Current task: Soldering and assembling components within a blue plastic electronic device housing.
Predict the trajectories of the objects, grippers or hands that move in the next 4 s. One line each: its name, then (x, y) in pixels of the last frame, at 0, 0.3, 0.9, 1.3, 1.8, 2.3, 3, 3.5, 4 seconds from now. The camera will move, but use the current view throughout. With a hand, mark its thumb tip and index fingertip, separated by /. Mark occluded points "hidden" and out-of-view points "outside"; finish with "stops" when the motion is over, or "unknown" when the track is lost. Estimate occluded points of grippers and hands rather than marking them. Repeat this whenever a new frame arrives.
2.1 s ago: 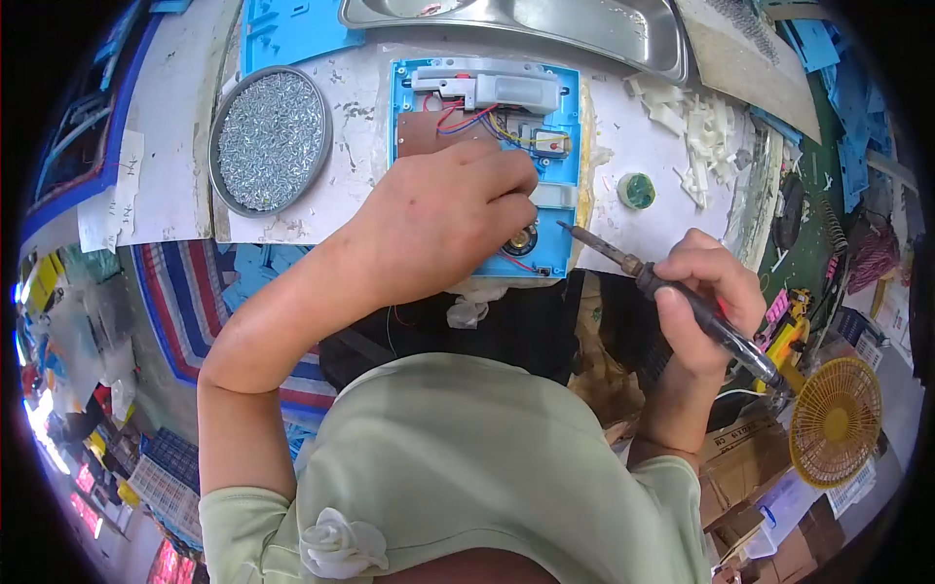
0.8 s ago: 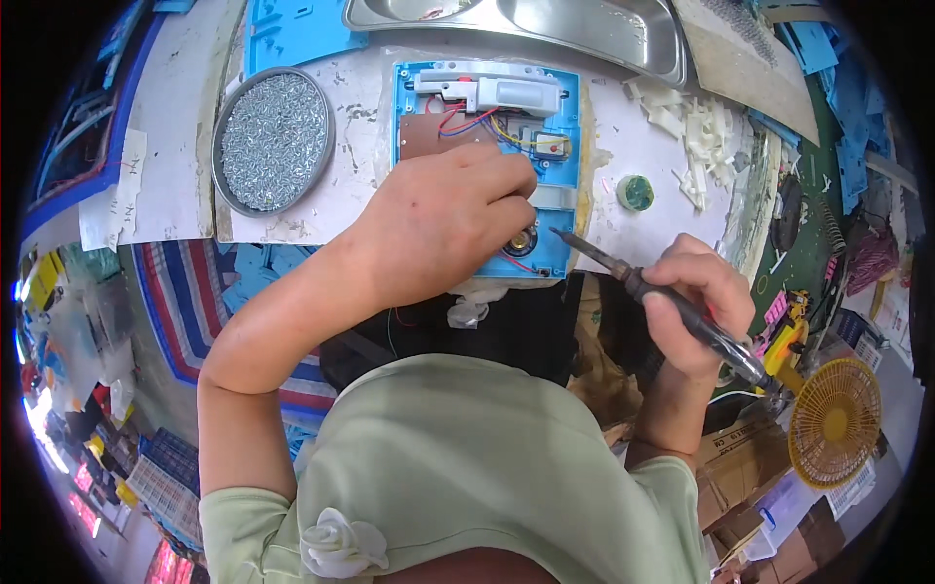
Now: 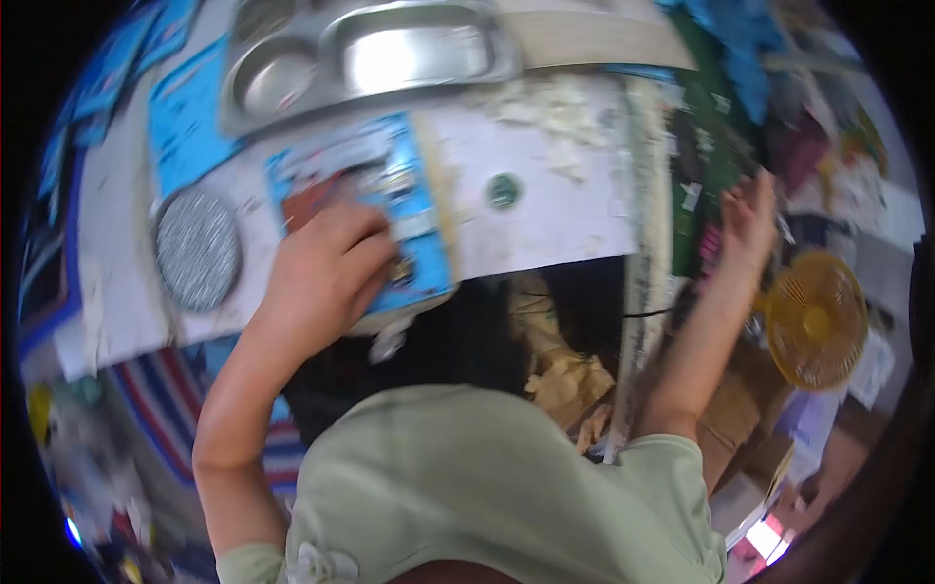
left hand: (379, 264)/(386, 248) (338, 249)/(347, 231) (355, 260)/(360, 245) (367, 268)/(377, 247) (365, 276)/(386, 245) (359, 255)/(376, 224) (373, 227)/(393, 190) (374, 227)/(392, 191) (373, 231)/(377, 193)
right hand: (759, 177)/(752, 175) (453, 278)/(479, 257) (409, 278)/(426, 269) (418, 278)/(421, 264) (417, 282)/(432, 271) (421, 194)/(447, 186) (420, 172)/(446, 171) (423, 172)/(453, 179) (417, 185)/(431, 173)

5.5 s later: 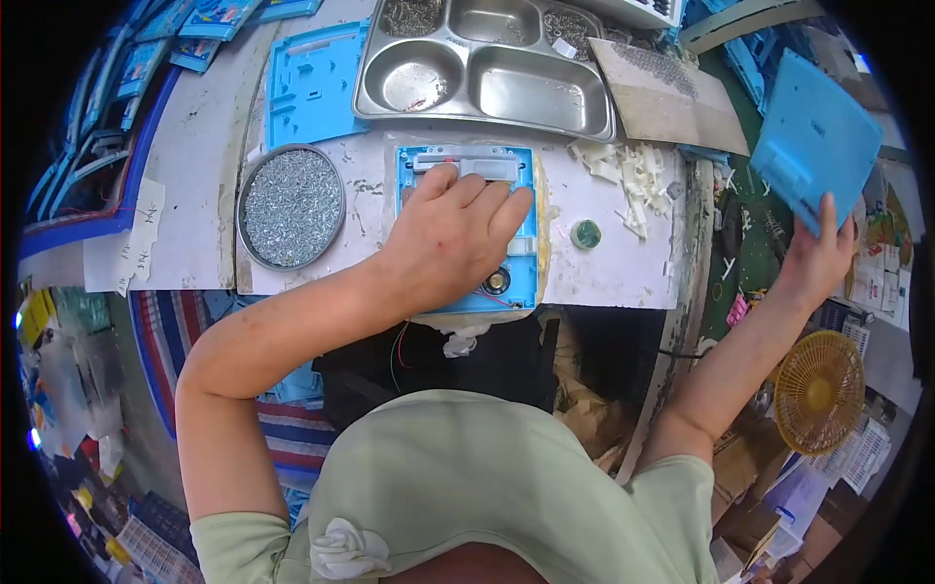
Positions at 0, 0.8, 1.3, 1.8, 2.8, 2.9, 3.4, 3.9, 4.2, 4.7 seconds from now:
blue plastic back cover: (815, 142) (538, 142) (489, 215) (467, 229) stops
left hand: (496, 231)/(510, 204) (459, 208)/(482, 112) (459, 239)/(416, 148) (438, 258)/(407, 181) (296, 210)/(289, 209) (293, 210)/(287, 208) (306, 224)/(306, 221) (410, 227)/(410, 222) (415, 225)/(413, 223) (395, 184)/(390, 183)
right hand: (829, 192)/(834, 183) (644, 141)/(622, 81) (552, 277)/(588, 208) (529, 274)/(532, 221) (338, 187)/(337, 181) (338, 185)/(338, 178) (330, 175)/(333, 163) (434, 218)/(433, 202) (462, 215)/(463, 200) (541, 154)/(543, 147)

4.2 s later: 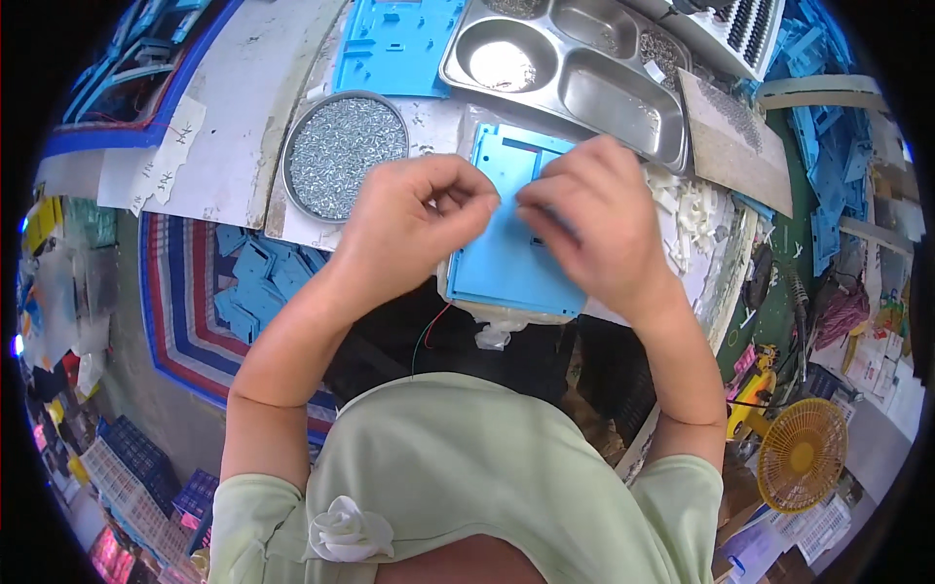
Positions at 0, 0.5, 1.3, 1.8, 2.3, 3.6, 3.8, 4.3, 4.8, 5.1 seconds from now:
gray electric screwdriver: hidden hidden hidden hidden hidden hidden (752, 56) (775, 363) (766, 345) (765, 366)
left hand: (487, 205)/(482, 203) (471, 159)/(466, 155) (563, 232)/(574, 223) (538, 222)/(536, 215) (547, 269)/(561, 258) (331, 129)/(319, 130) (362, 141)/(357, 136) (538, 286)/(547, 275) (529, 287)/(525, 289) (529, 266)/(531, 258)
right hand: (537, 208)/(546, 194) (619, 167)/(622, 161) (608, 162)/(608, 153) (623, 208)/(630, 196) (585, 234)/(590, 219) unknown

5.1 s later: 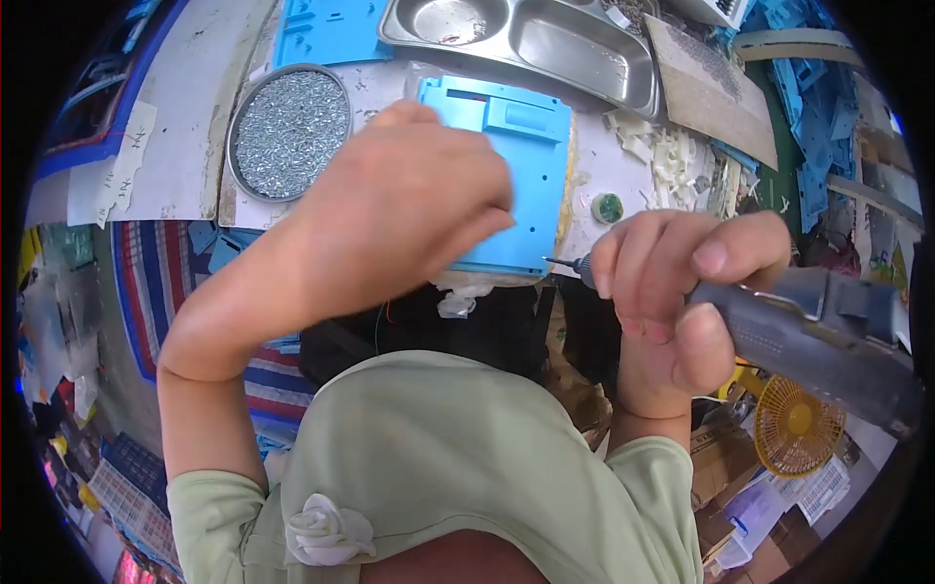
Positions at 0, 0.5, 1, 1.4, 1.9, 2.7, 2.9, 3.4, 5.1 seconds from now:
gray electric screwdriver: (760, 318) (696, 378) (686, 323) (727, 222) (748, 181) (793, 265) (787, 253) (769, 213) (748, 44)
left hand: (476, 223)/(476, 214) (464, 222)/(460, 215) (465, 235)/(459, 221) (462, 238)/(464, 218) (467, 240)/(471, 220) (526, 224)/(527, 214) (519, 230)/(524, 217) (507, 238)/(521, 224) (488, 205)/(479, 185)
right hand: (667, 337)/(699, 240) (567, 336)/(603, 299) (549, 272)/(589, 242) (569, 191)/(600, 170) (700, 220)/(689, 140) (775, 359)/(809, 267) (770, 337)/(790, 231) (746, 253)/(731, 144) (690, 52)/outside

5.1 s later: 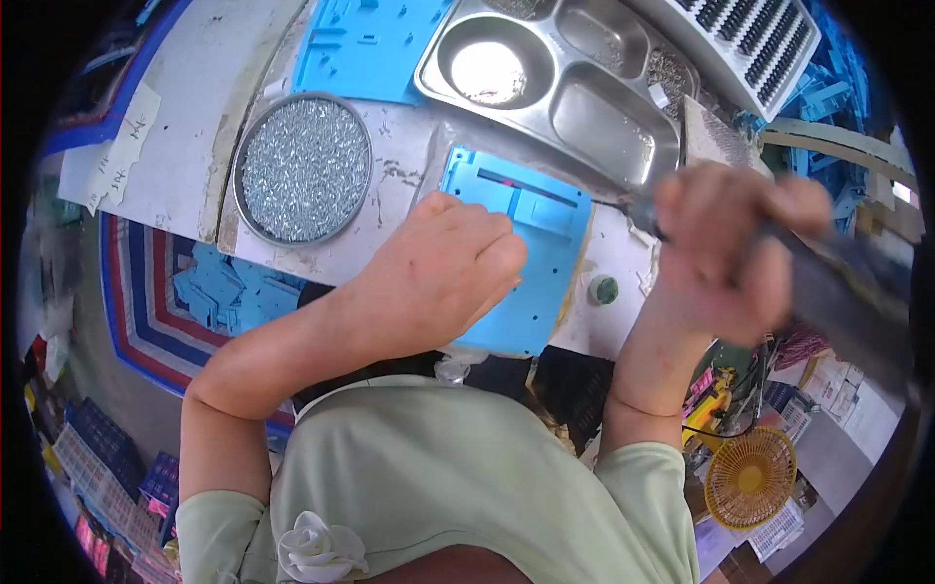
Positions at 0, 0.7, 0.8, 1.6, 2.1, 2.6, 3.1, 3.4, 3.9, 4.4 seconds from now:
gray electric screwdriver: (796, 277) (706, 339) (707, 332) (660, 124) (632, 156) (582, 410) (546, 435) (523, 412) (531, 466) (521, 530)
left hand: (501, 285)/(499, 271) (420, 267)/(397, 245) (419, 268)/(397, 247) (464, 290)/(454, 292) (460, 289)/(456, 288) (436, 271)/(443, 256) (353, 195)/(346, 182) (325, 166)/(321, 162) (331, 161)/(326, 152) (420, 335)/(416, 326)
right hand: (744, 262)/(750, 185) (657, 366)/(668, 257) (664, 356)/(671, 247) (533, 96)/(536, 59) (453, 140)/(502, 133) (575, 442)/(562, 338) (464, 431)/(510, 318) (386, 355)/(419, 312) (465, 481)/(519, 350) (530, 548)/(508, 489)

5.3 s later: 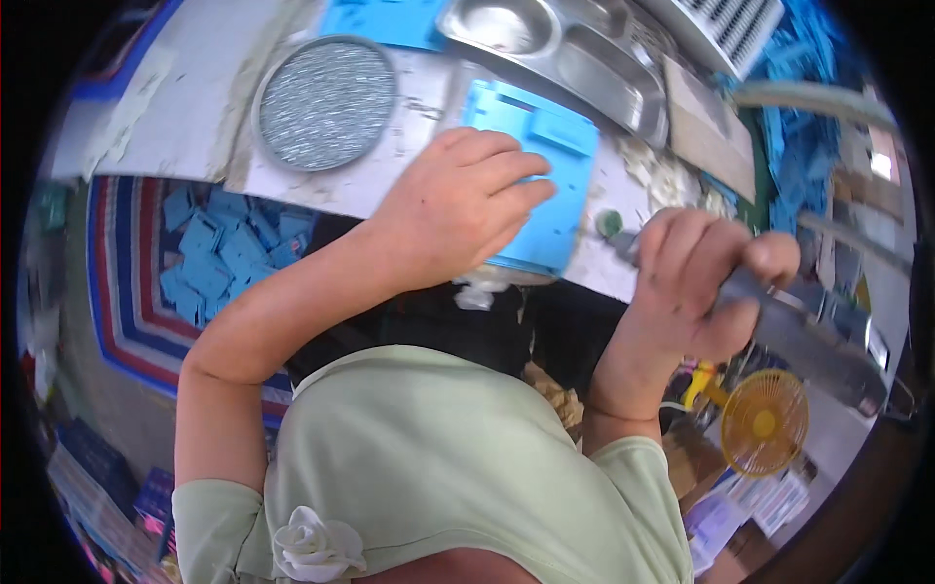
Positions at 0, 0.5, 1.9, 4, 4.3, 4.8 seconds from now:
gray electric screwdriver: (760, 310) (736, 214) (789, 183) hidden hidden hidden
left hand: (501, 210)/(534, 184) (490, 219)/(530, 194) outside (460, 286)/(469, 272) (414, 286)/(406, 285) (432, 278)/(438, 259)
right hand: (697, 302)/(726, 240) (680, 164)/(684, 156) (751, 166)/(742, 114) (505, 264)/(509, 232) (459, 268)/(465, 243) (594, 206)/(595, 184)

